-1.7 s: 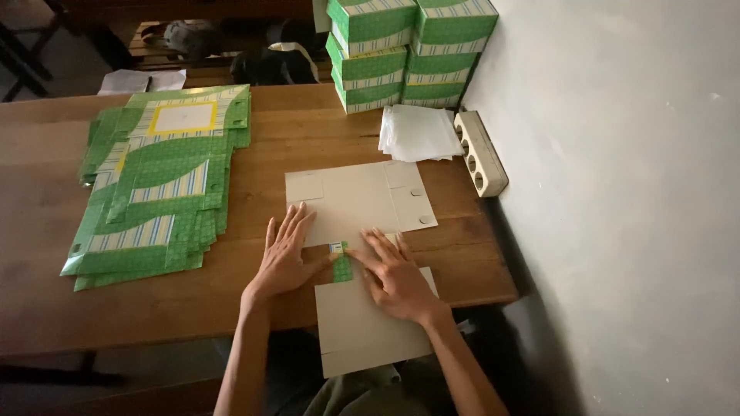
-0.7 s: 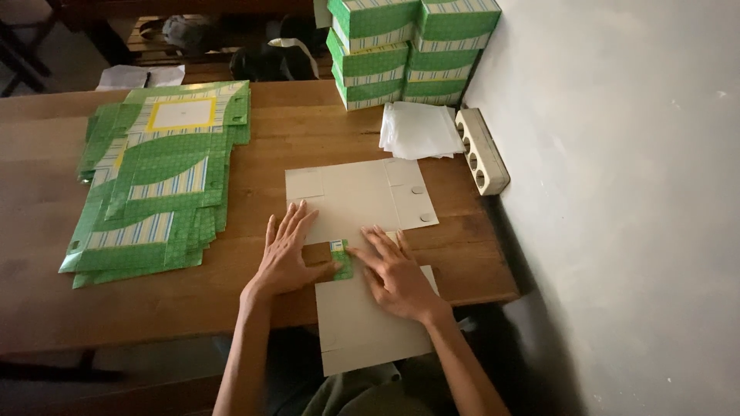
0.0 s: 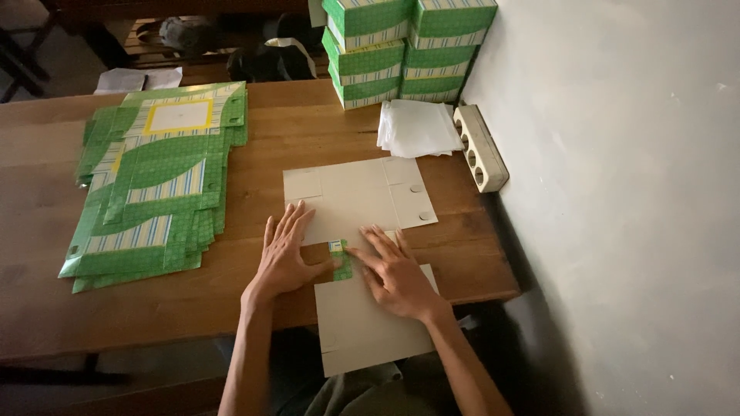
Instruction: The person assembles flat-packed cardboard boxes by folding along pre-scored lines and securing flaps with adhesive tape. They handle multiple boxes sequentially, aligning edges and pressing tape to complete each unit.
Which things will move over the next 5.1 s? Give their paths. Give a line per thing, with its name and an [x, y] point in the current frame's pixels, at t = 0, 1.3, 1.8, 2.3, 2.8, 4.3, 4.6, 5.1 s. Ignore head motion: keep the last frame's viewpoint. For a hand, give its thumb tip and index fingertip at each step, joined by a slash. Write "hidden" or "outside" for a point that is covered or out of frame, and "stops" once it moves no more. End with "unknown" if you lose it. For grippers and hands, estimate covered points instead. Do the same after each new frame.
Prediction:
left hand: [338, 267]/[315, 213] [338, 258]/[316, 214] [341, 276]/[320, 213] [336, 266]/[343, 234] [323, 276]/[341, 237] [339, 204]/[307, 196] [399, 254]/[386, 202] [398, 246]/[389, 207]
right hand: [363, 270]/[346, 252] [363, 269]/[346, 251] [364, 270]/[349, 251] [395, 256]/[363, 244] [440, 254]/[423, 241] [415, 239]/[420, 243] [410, 226]/[412, 228] [395, 232]/[404, 213]

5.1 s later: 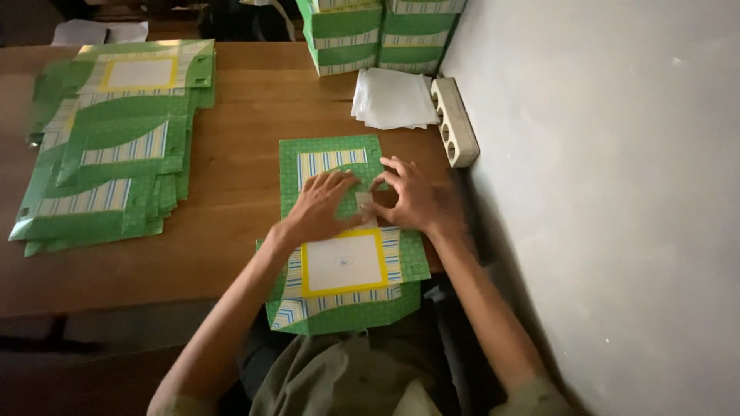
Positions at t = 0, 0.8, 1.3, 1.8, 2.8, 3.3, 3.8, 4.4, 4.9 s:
left hand: [367, 221]/[360, 182] [359, 217]/[350, 168] [360, 215]/[349, 167] [359, 214]/[349, 168] [359, 214]/[348, 169] [361, 215]/[351, 169] [361, 214]/[350, 169] [321, 161]/[323, 146] [303, 255]/[268, 214]
right hand: [365, 207]/[374, 189] [364, 211]/[367, 182] [366, 230]/[367, 179] [362, 208]/[363, 179] [366, 227]/[365, 179] [363, 200]/[364, 178] [363, 220]/[364, 180] [363, 217]/[361, 180] [361, 204]/[360, 181]

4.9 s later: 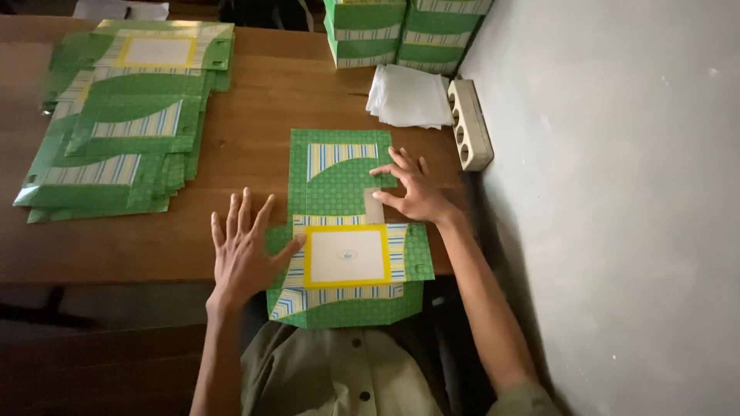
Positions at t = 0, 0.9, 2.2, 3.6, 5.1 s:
green printed cardboard box blank: [343, 218] [345, 219] [343, 216] [360, 213] [356, 218]
left hand: [307, 242]/[274, 198] [318, 243]/[291, 211] [331, 175]/[302, 115] [322, 205]/[299, 167] [325, 192]/[318, 164]
right hand: [369, 196]/[370, 173] [372, 209]/[370, 175] [371, 205]/[371, 169] [400, 168]/[404, 141] [340, 235]/[332, 211]

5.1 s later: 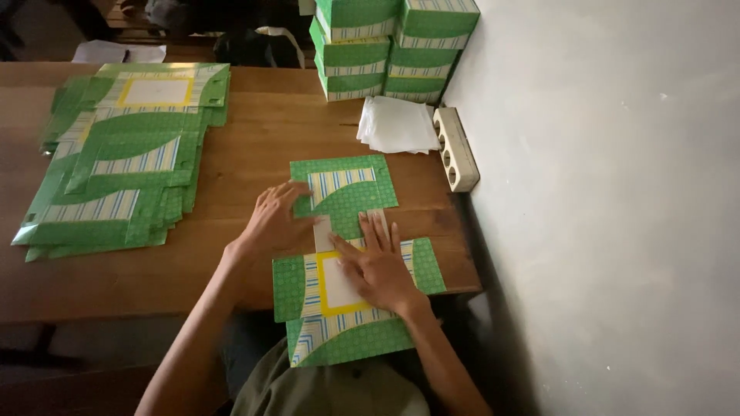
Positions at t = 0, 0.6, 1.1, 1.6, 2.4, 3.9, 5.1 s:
green printed cardboard box blank: [351, 245] [351, 246] [351, 246] [351, 245] [351, 246] [351, 245] [342, 260]
left hand: [321, 221]/[313, 194] [324, 245]/[316, 193] [312, 223]/[311, 191] [315, 231]/[313, 192] [320, 231]/[315, 191] [320, 226]/[312, 191] [304, 268]/[290, 266]
right hand: [337, 263]/[328, 239] [335, 261]/[330, 239] [335, 260]/[329, 239] [336, 260]/[327, 239] [336, 262]/[330, 240] [336, 261]/[329, 237] [383, 246]/[382, 229]

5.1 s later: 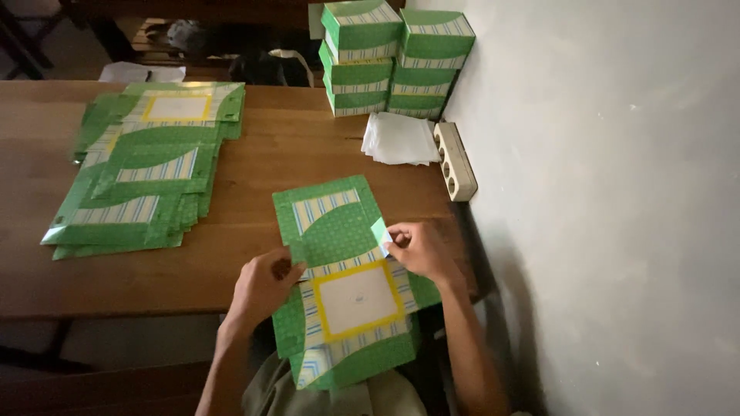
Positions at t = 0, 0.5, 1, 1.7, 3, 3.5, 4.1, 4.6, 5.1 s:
green printed cardboard box blank: [346, 263] [322, 139] [328, 292] [328, 282] [327, 281] [329, 285] [336, 286] stops
left hand: [309, 270]/[296, 269] [244, 155]/[232, 157] [283, 298]/[284, 299] [377, 284]/[349, 235] [378, 299]/[355, 222] [384, 299]/[362, 240] [371, 285]/[366, 237] [373, 283]/[357, 229] [375, 281]/[358, 230]
right hand: [385, 250]/[383, 235] [418, 134]/[423, 120] [381, 273]/[378, 272] [409, 253]/[403, 257] [366, 277]/[357, 263] [375, 263]/[367, 247] [369, 261]/[383, 221] [366, 238]/[383, 200] [366, 223]/[381, 197]

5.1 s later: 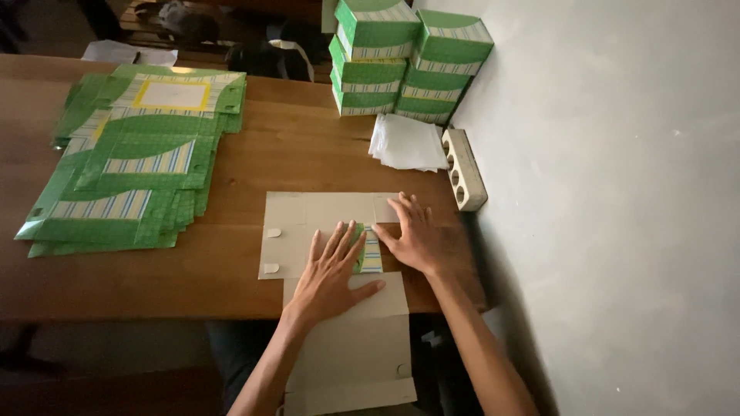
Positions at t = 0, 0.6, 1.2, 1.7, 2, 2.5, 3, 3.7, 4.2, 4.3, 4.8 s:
left hand: [383, 289]/[366, 235] [379, 287]/[366, 234] [384, 288]/[367, 235] [384, 289]/[366, 235] [380, 289]/[367, 235] [383, 289]/[367, 234] [385, 288]/[367, 235] [305, 260]/[261, 222] [305, 281]/[261, 241] [303, 283]/[260, 238] [339, 296]/[316, 242]
right hand: [374, 228]/[388, 200] [369, 269]/[380, 209] [372, 226]/[383, 210] [369, 240]/[378, 212] [372, 268]/[374, 214] [371, 242]/[377, 212] [374, 229]/[381, 213] [372, 268]/[374, 216] [369, 233]/[378, 215] [368, 233]/[377, 216] [370, 237]/[363, 208]

